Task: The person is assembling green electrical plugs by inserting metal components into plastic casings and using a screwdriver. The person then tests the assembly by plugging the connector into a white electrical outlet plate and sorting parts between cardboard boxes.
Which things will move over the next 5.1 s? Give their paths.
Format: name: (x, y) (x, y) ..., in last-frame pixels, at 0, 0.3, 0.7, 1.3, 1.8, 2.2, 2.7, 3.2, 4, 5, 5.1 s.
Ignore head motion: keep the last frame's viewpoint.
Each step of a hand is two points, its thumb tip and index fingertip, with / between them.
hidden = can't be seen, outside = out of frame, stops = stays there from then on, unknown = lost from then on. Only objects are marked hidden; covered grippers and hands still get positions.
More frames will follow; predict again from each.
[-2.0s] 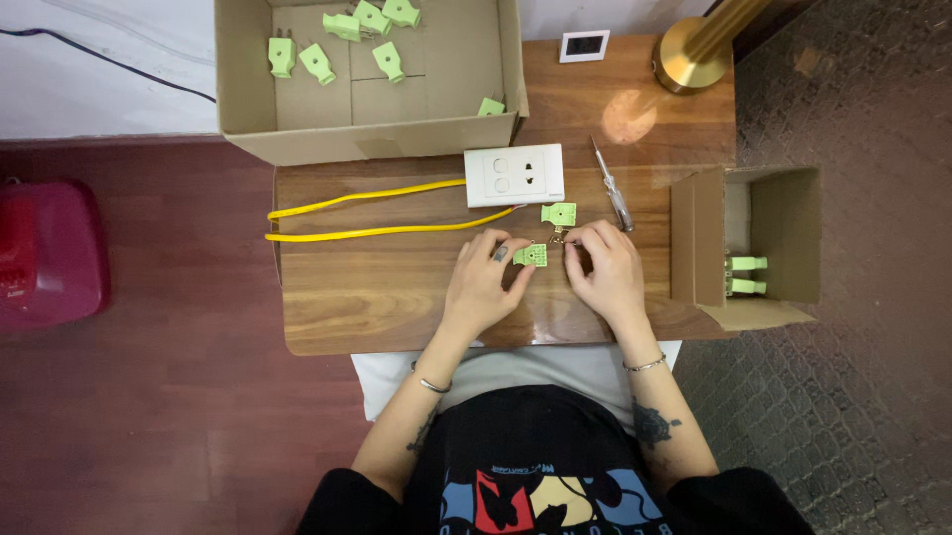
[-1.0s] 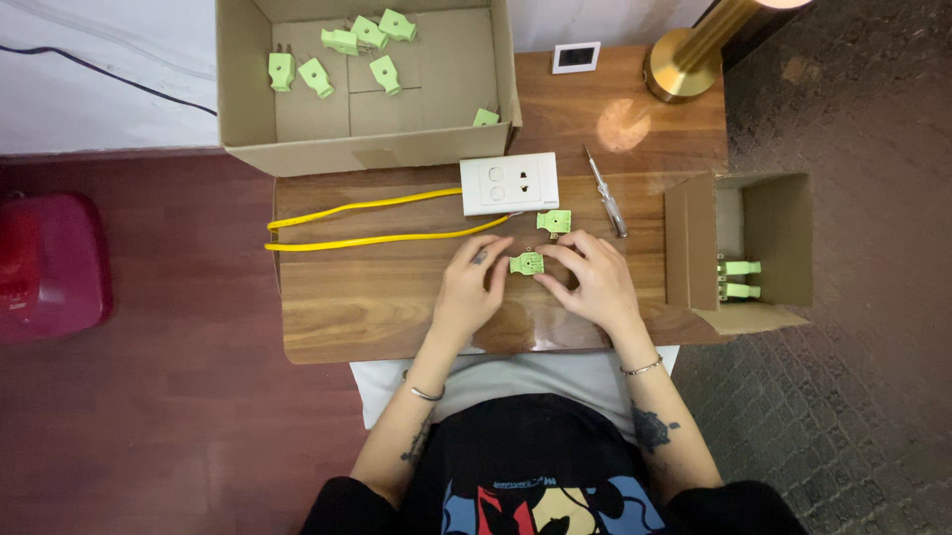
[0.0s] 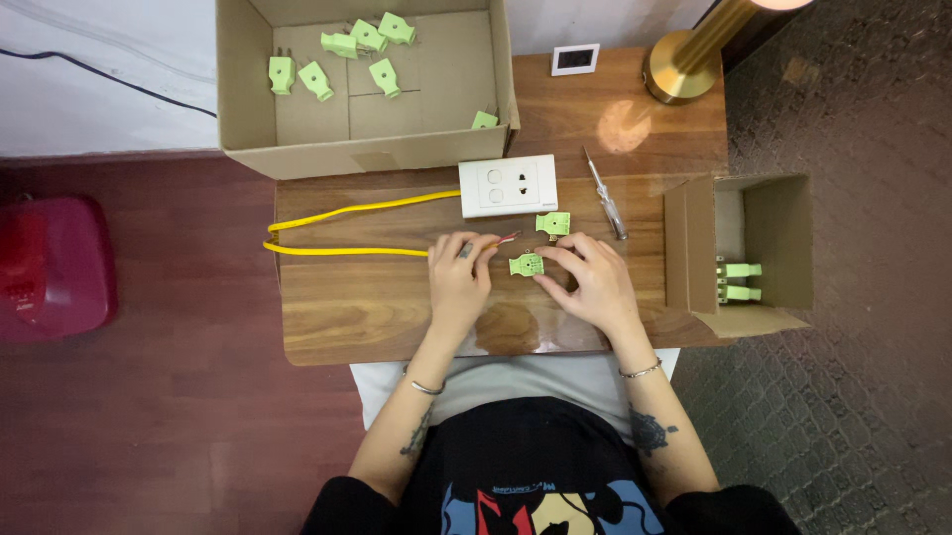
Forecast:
left hand: (494, 247)/(498, 243) (509, 271)/(511, 273) (505, 263)/(508, 267) (502, 264)/(505, 270) (504, 266)/(507, 264) stops
right hand: (538, 276)/(537, 252) (538, 277)/(538, 253) (539, 277)/(541, 253) (539, 274)/(541, 252) (538, 273)/(539, 252) (539, 275)/(538, 252) (539, 273)/(539, 250) (539, 272)/(539, 250) (543, 269)/(544, 248) (553, 261)/(551, 260) (550, 262)/(548, 262)

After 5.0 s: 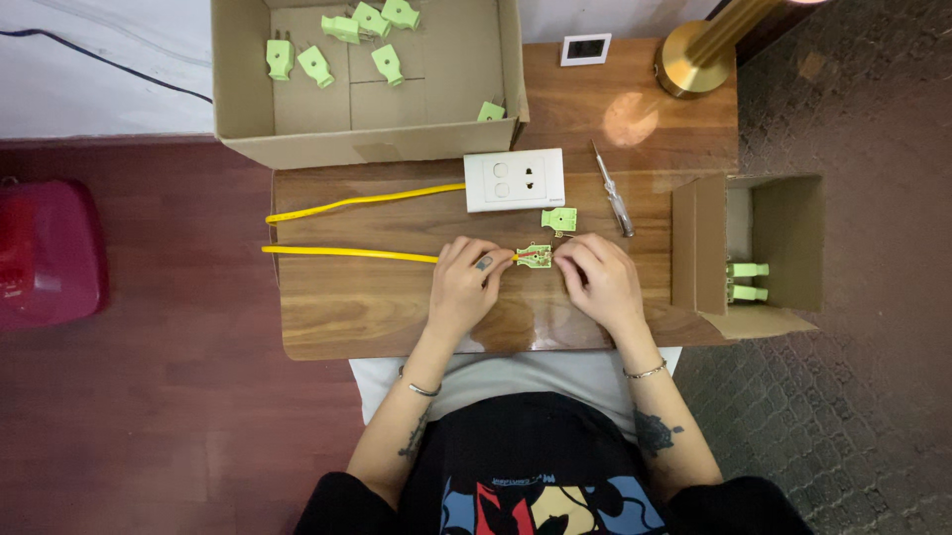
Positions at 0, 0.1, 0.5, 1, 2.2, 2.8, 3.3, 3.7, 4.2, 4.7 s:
small metal plug prong: (559, 235) (559, 235) (559, 235) (559, 235) (555, 250) stops
right hand: (558, 259)/(557, 257) (556, 260)/(554, 260) (554, 261)/(550, 262) (552, 261)/(550, 259) (563, 250)/(562, 250) (559, 250)/(561, 250) (549, 261)/(550, 258) (549, 261)/(549, 253) (577, 240)/(569, 233) (566, 242)/(570, 229)

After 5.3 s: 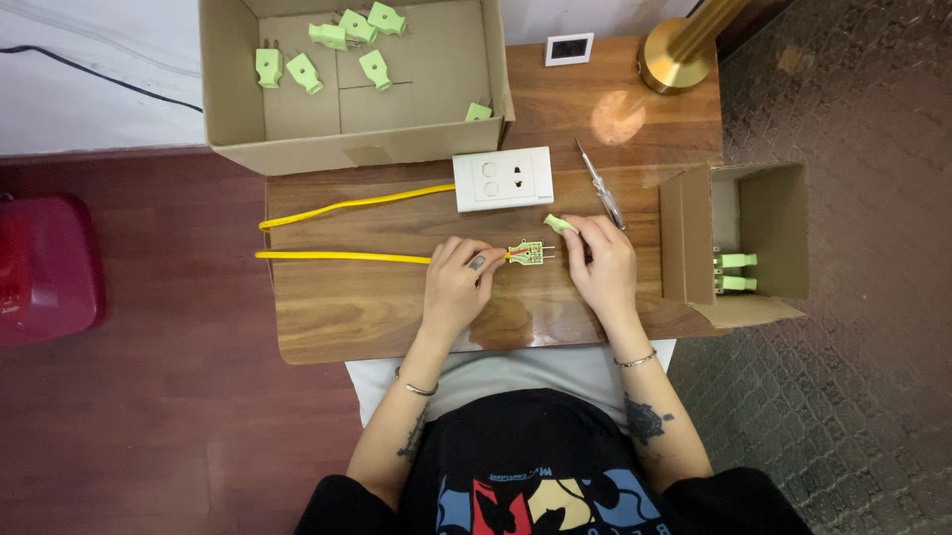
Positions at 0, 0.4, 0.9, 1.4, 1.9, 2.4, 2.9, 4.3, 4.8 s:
green plug casing cover half: (559, 224) (562, 221) (564, 222) (540, 245) (530, 257) stops
left hand: (501, 258)/(504, 256) (503, 257)/(504, 257) (502, 258)/(505, 256) (503, 260)/(505, 259) (506, 261)/(506, 261) (505, 259)/(507, 261) (504, 259)/(506, 259) (523, 273)/(524, 263) (521, 276)/(520, 271)
right hand: (566, 231)/(561, 220) (572, 230)/(571, 211) (560, 234)/(576, 209) (540, 260)/(543, 232) (531, 268)/(532, 245) (531, 270)/(533, 245) (531, 270)/(532, 247) (539, 269)/(544, 264) (537, 270)/(539, 259)

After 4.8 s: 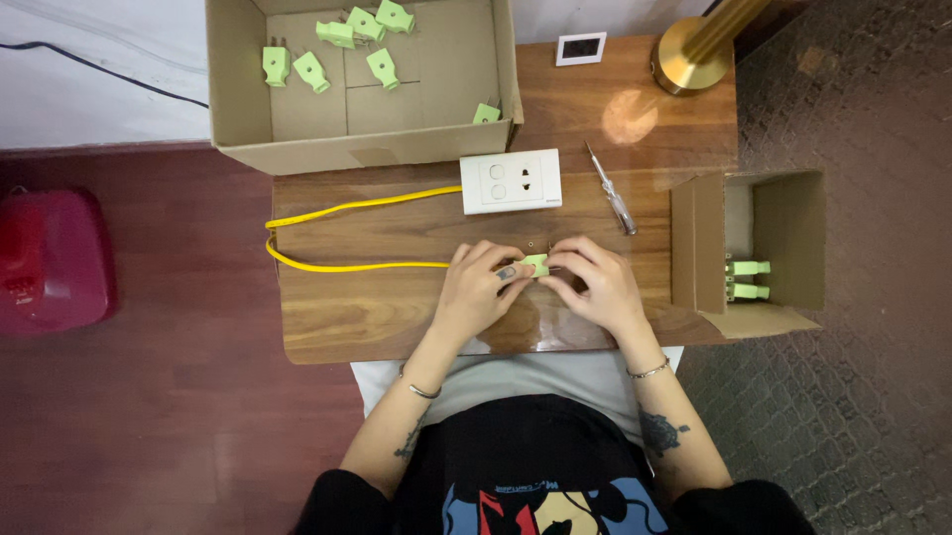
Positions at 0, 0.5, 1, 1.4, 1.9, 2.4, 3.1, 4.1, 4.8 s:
left hand: (527, 281)/(526, 277) (529, 280)/(527, 279) (526, 250)/(530, 246) (530, 246)/(523, 253) (529, 250)/(522, 245) (523, 246)/(517, 243) (520, 270)/(517, 264) (531, 275)/(528, 269) (527, 278)/(529, 270)

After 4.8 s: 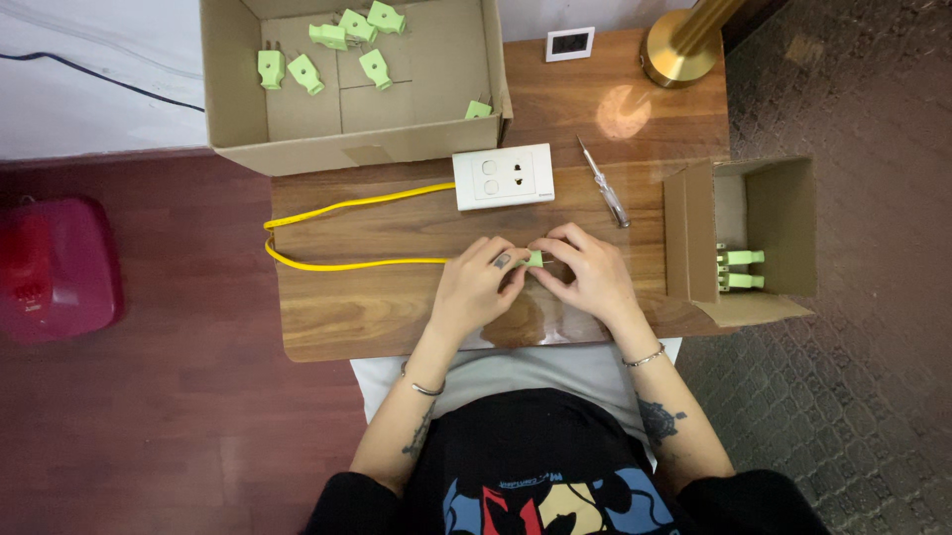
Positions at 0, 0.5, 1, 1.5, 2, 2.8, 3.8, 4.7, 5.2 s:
green plug casing cover half: (533, 259) (533, 258) (531, 257) (532, 259) (529, 258) (536, 266) (520, 225) stops
left hand: (520, 271)/(521, 263) (520, 273)/(524, 263) (520, 271)/(521, 264) (526, 276)/(524, 261) (513, 273)/(523, 267) (516, 275)/(527, 268) (517, 239)/(516, 226) (518, 242)/(516, 229) (524, 245)/(516, 234)
right hand: (535, 270)/(533, 248) (536, 269)/(534, 248) (534, 270)/(533, 248) (534, 268)/(533, 248) (535, 270)/(533, 249) (535, 282)/(535, 256) (547, 249)/(546, 238) (545, 246)/(546, 240) (547, 239)/(547, 240)

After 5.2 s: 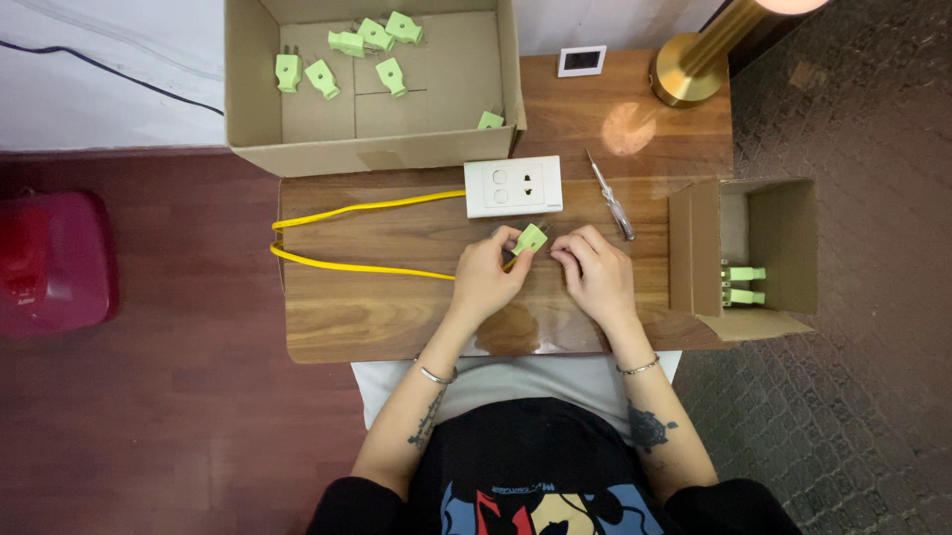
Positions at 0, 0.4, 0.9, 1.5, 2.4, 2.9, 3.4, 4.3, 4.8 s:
clear-handled screwdriver: (610, 196) (610, 196) (610, 196) (610, 196) (610, 194) (612, 211) (590, 274) (571, 275) (570, 270)
right hand: (555, 250)/(555, 251) (554, 248)/(556, 251) (540, 246)/(542, 249) (537, 245)/(546, 244) (606, 220)/(626, 207) (613, 231)/(627, 229) (597, 288)/(601, 279) (580, 286)/(584, 276) (578, 283)/(582, 269)

